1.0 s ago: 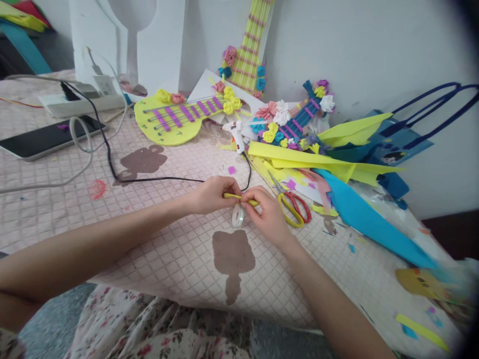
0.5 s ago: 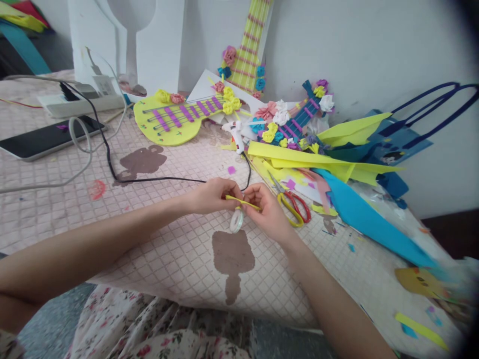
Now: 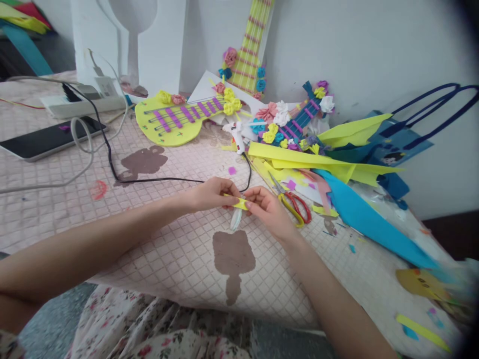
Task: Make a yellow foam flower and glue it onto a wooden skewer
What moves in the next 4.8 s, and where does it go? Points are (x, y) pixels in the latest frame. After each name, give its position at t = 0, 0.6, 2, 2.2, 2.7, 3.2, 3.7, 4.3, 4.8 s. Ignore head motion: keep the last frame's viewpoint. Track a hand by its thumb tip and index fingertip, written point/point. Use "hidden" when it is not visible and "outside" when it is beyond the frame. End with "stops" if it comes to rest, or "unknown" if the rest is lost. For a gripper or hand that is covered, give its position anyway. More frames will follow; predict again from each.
small folded yellow foam piece: (241, 203) (244, 193) (243, 192) (242, 197) (236, 200) (233, 194) (242, 198) (246, 193) (240, 185)
small clear tape roll: (236, 219) (239, 208) (238, 206) (239, 210) (240, 213) (244, 215) (240, 214) (242, 207) (240, 199)
left hand: (242, 203)/(240, 202) (241, 192)/(237, 193) (240, 190)/(235, 190) (242, 194)/(236, 194) (240, 196)/(237, 192) (246, 204)/(242, 197) (243, 198)/(238, 200) (241, 193)/(237, 198) (238, 185)/(234, 191)
right hand: (246, 204)/(246, 198) (240, 205)/(244, 187) (247, 204)/(251, 184) (249, 203)/(242, 191) (248, 206)/(240, 199) (249, 203)/(242, 200) (250, 201)/(247, 198) (256, 200)/(258, 196) (241, 206)/(242, 209)

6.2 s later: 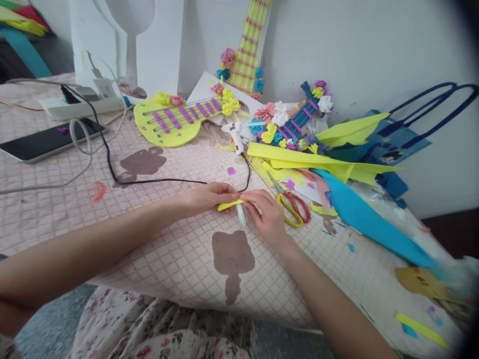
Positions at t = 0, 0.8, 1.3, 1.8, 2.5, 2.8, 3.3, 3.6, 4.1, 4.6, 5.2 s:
small folded yellow foam piece: (231, 204) (233, 194) (240, 192) (238, 190) (237, 191) (234, 185) (234, 184) (233, 177) (230, 169) (225, 165) (226, 162)
small clear tape roll: (241, 215) (239, 198) (236, 200) (239, 200) (237, 201) (238, 200) (236, 201) (237, 201) (229, 189) (227, 181) (226, 182)
scissors with red and yellow handles: (287, 201) (287, 201) (287, 201) (287, 201) (287, 201) (287, 201) (287, 201) (287, 201) (286, 199) (291, 197) (274, 203)
left hand: (243, 198)/(238, 202) (230, 196)/(235, 195) (234, 197)/(236, 197) (233, 193)/(236, 192) (235, 190)/(235, 194) (232, 182)/(232, 188) (235, 187)/(228, 191) (233, 181)/(227, 183) (227, 171)/(224, 171) (223, 167)/(221, 167) (223, 166)/(221, 167)
right hand: (248, 203)/(239, 200) (247, 205)/(245, 199) (234, 213)/(232, 207) (238, 211)/(236, 209) (237, 214)/(234, 211) (237, 212)/(240, 214) (236, 212)/(236, 213) (236, 210)/(239, 215) (283, 197)/(293, 198) (290, 199)/(300, 196) (272, 211)/(275, 192)

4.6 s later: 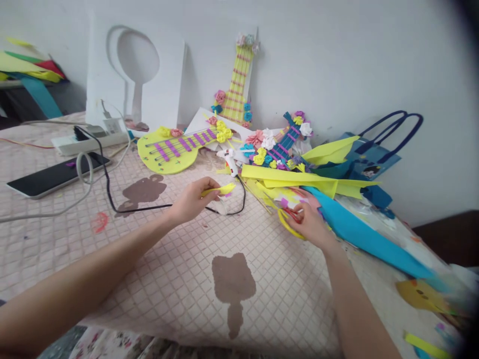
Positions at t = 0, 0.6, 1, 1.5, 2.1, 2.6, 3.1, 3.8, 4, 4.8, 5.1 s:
small folded yellow foam piece: (222, 189) (223, 187) (224, 192) (227, 195) (227, 199) (226, 196) (229, 198) (226, 201) (225, 202) (229, 209) (228, 201)
small clear tape roll: (225, 204) (224, 205) (224, 210) (225, 214) (222, 218) (224, 217) (231, 219) (233, 217) (233, 215) (239, 216) (239, 213)
scissors with red and yellow handles: (285, 215) (268, 223) (266, 222) (267, 224) (267, 225) (267, 228) (277, 230) stops
left hand: (221, 192)/(219, 192) (220, 191)/(219, 191) (222, 194)/(220, 195) (224, 198)/(222, 198) (226, 202)/(223, 203) (227, 198)/(222, 201) (231, 202)/(226, 204) (235, 211)/(226, 205) (234, 210)/(225, 205) (229, 213)/(226, 208) (237, 210)/(229, 208)
right hand: (284, 217)/(294, 214) (268, 231)/(269, 212) (266, 230)/(267, 212) (270, 232)/(267, 215) (272, 233)/(266, 217) (277, 228)/(276, 221) (229, 227)/(228, 217) (228, 225)/(234, 211) (229, 223)/(236, 209) (232, 220)/(239, 205) (233, 221)/(240, 204)

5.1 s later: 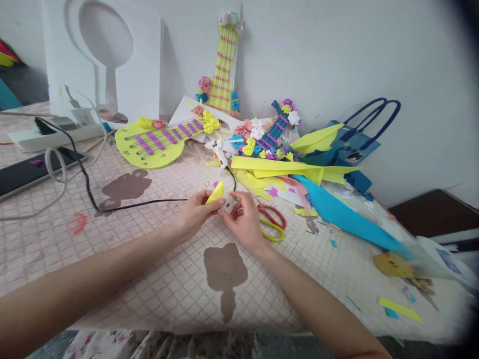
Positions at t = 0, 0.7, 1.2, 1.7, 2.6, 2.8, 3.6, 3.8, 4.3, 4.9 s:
small folded yellow foam piece: (216, 193) (226, 203) (229, 211) (234, 215) (225, 219) (224, 220) (223, 212) (224, 215) (219, 205) (226, 216)
small clear tape roll: (229, 204) (294, 191) hidden hidden hidden hidden hidden hidden hidden hidden
left hand: (226, 202)/(218, 201) (226, 205)/(222, 209) (228, 208)/(225, 211) (231, 214)/(227, 219) (229, 216)/(223, 222) (228, 209)/(219, 224) (226, 209)/(217, 220) (229, 216)/(223, 223) (222, 202)/(220, 210) (229, 214)/(222, 220)
right hand: (223, 213)/(229, 195) (287, 191)/(292, 184) (232, 217)/(228, 206) (232, 217)/(228, 215) (231, 212)/(230, 212) (231, 211)/(230, 211) (231, 205)/(226, 207) (229, 208)/(228, 210) (231, 207)/(225, 206) (230, 211)/(229, 218)

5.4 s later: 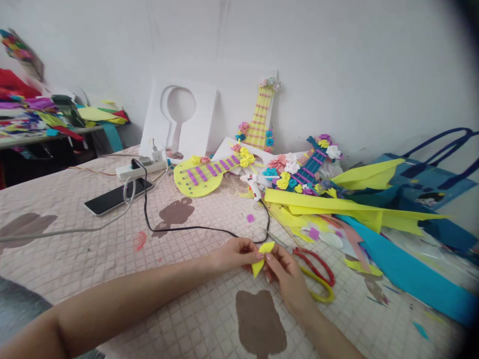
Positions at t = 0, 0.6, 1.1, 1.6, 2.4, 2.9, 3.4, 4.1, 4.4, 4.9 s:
small folded yellow foam piece: (261, 257) (258, 248) (260, 249) (259, 252) (259, 252) (258, 250) (259, 252) (263, 262) (263, 257) (264, 261)
left hand: (266, 256)/(258, 261) (260, 243)/(260, 251) (261, 245)/(262, 251) (261, 247)/(262, 252) (260, 247)/(261, 251) (259, 246)/(262, 249) (261, 249)/(261, 252) (269, 259)/(263, 260) (268, 258)/(258, 259) (263, 263)/(261, 265)
right hand: (265, 254)/(265, 262) (261, 270)/(275, 232) (257, 271)/(270, 234) (256, 272)/(268, 236) (259, 271)/(270, 237) (260, 272)/(269, 237) (271, 264)/(269, 240) (275, 259)/(269, 258) stops

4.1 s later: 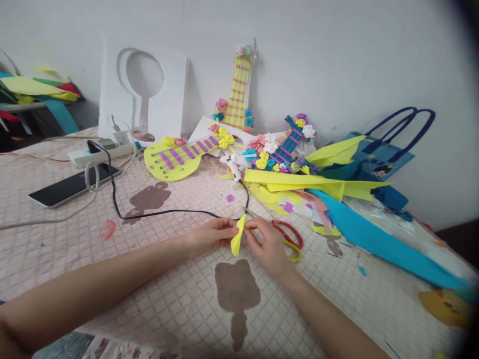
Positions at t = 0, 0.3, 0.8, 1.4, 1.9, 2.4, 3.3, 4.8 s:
left hand: (243, 231)/(239, 233) (243, 230)/(234, 233) (239, 236)/(237, 238) (230, 236)/(232, 238) (232, 234)/(232, 237) (232, 238)/(232, 241) stops
right hand: (250, 231)/(244, 230) (251, 230)/(245, 228) (250, 231)/(243, 230) (239, 239)/(237, 227) (239, 243)/(236, 227) (240, 243)/(237, 232) (242, 238)/(241, 244) (241, 239)/(240, 246)

